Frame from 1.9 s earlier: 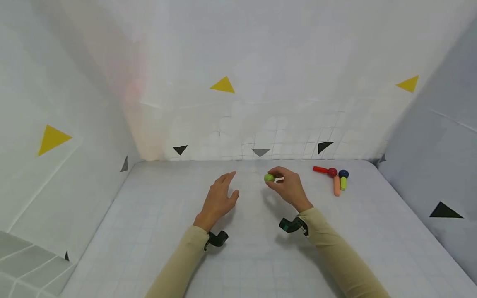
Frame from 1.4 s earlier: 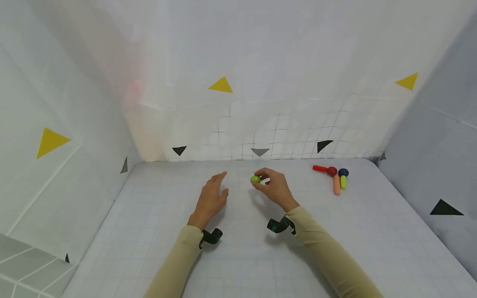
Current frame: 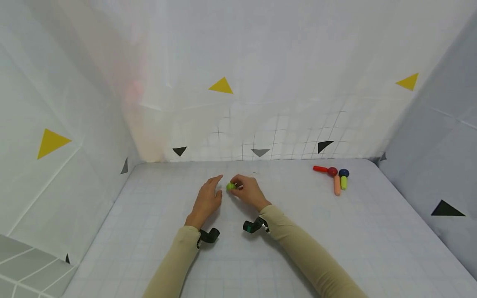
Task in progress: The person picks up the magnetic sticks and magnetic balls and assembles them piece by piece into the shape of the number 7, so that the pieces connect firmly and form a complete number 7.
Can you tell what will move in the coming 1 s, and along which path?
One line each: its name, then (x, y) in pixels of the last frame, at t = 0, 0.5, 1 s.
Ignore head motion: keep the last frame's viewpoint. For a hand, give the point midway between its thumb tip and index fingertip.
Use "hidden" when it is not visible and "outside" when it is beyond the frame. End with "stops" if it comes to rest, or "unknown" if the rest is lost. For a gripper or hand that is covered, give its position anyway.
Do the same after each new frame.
right hand: (235, 187) (243, 183) (260, 185)

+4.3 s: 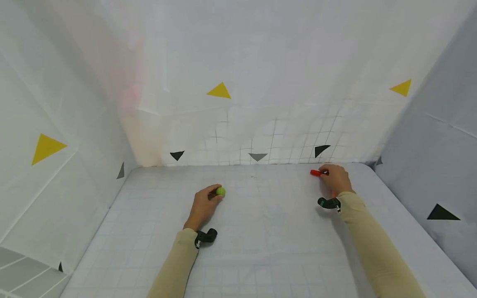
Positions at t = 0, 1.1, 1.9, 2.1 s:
red magnetic stick: (317, 173) (315, 172) (314, 166) (312, 164)
right hand: (325, 173) (323, 174) (322, 168) (321, 164)

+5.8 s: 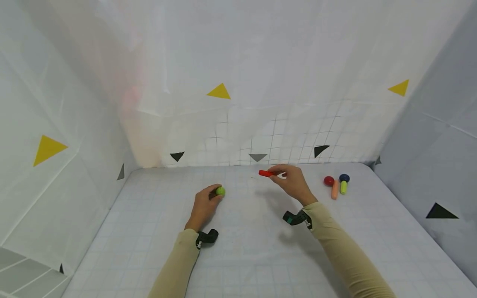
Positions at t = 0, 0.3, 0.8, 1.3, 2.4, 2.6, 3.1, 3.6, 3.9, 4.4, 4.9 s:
red magnetic stick: (266, 173) (260, 176) (254, 180) (248, 182) (237, 187) (235, 188) (233, 190) stops
right hand: (274, 174) (269, 177) (262, 181) (256, 183) (245, 187) (243, 188) stops

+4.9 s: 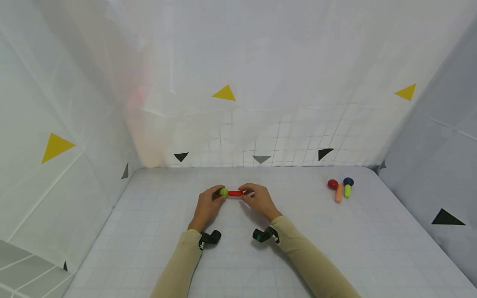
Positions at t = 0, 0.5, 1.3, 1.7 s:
right hand: (245, 193) (250, 189) (268, 179) (276, 175)

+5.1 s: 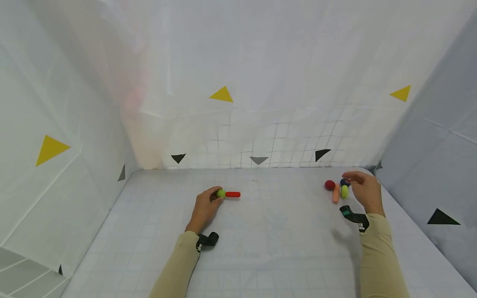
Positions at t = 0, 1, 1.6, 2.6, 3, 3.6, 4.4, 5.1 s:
right hand: (354, 178) (348, 182) (355, 178) (348, 183) (347, 184) (347, 181) (348, 181) (344, 177)

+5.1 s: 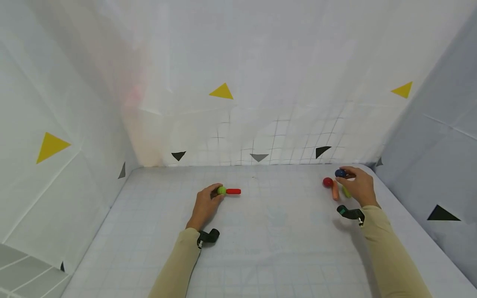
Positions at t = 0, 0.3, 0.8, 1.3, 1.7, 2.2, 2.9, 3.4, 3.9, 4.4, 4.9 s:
blue magnetic ball: (340, 173) (337, 172) (332, 169) (324, 171) (317, 172) (312, 173) (302, 175) (293, 177) (286, 178) (280, 179) (274, 182)
right hand: (344, 174) (340, 172) (336, 170) (328, 171) (322, 172) (316, 173) (305, 175) (296, 177) (291, 178) (284, 181) (278, 183)

